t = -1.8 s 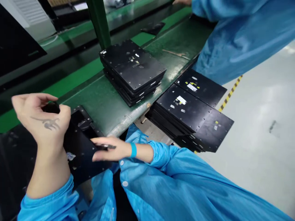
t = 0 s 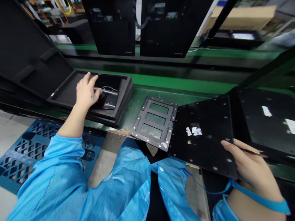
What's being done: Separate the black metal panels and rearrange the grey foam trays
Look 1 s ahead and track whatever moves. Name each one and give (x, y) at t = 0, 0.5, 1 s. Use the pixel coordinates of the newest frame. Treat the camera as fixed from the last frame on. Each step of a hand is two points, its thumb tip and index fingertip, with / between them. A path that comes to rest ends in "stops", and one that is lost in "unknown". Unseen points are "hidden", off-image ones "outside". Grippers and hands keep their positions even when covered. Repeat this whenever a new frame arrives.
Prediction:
black metal panel with white stickers: hidden (227, 125) (159, 121)
small glossy black glass pieces: (102, 98) (112, 102) (112, 102)
left hand: (103, 92)/(97, 77) (128, 109)/(126, 104) (147, 114)/(144, 110)

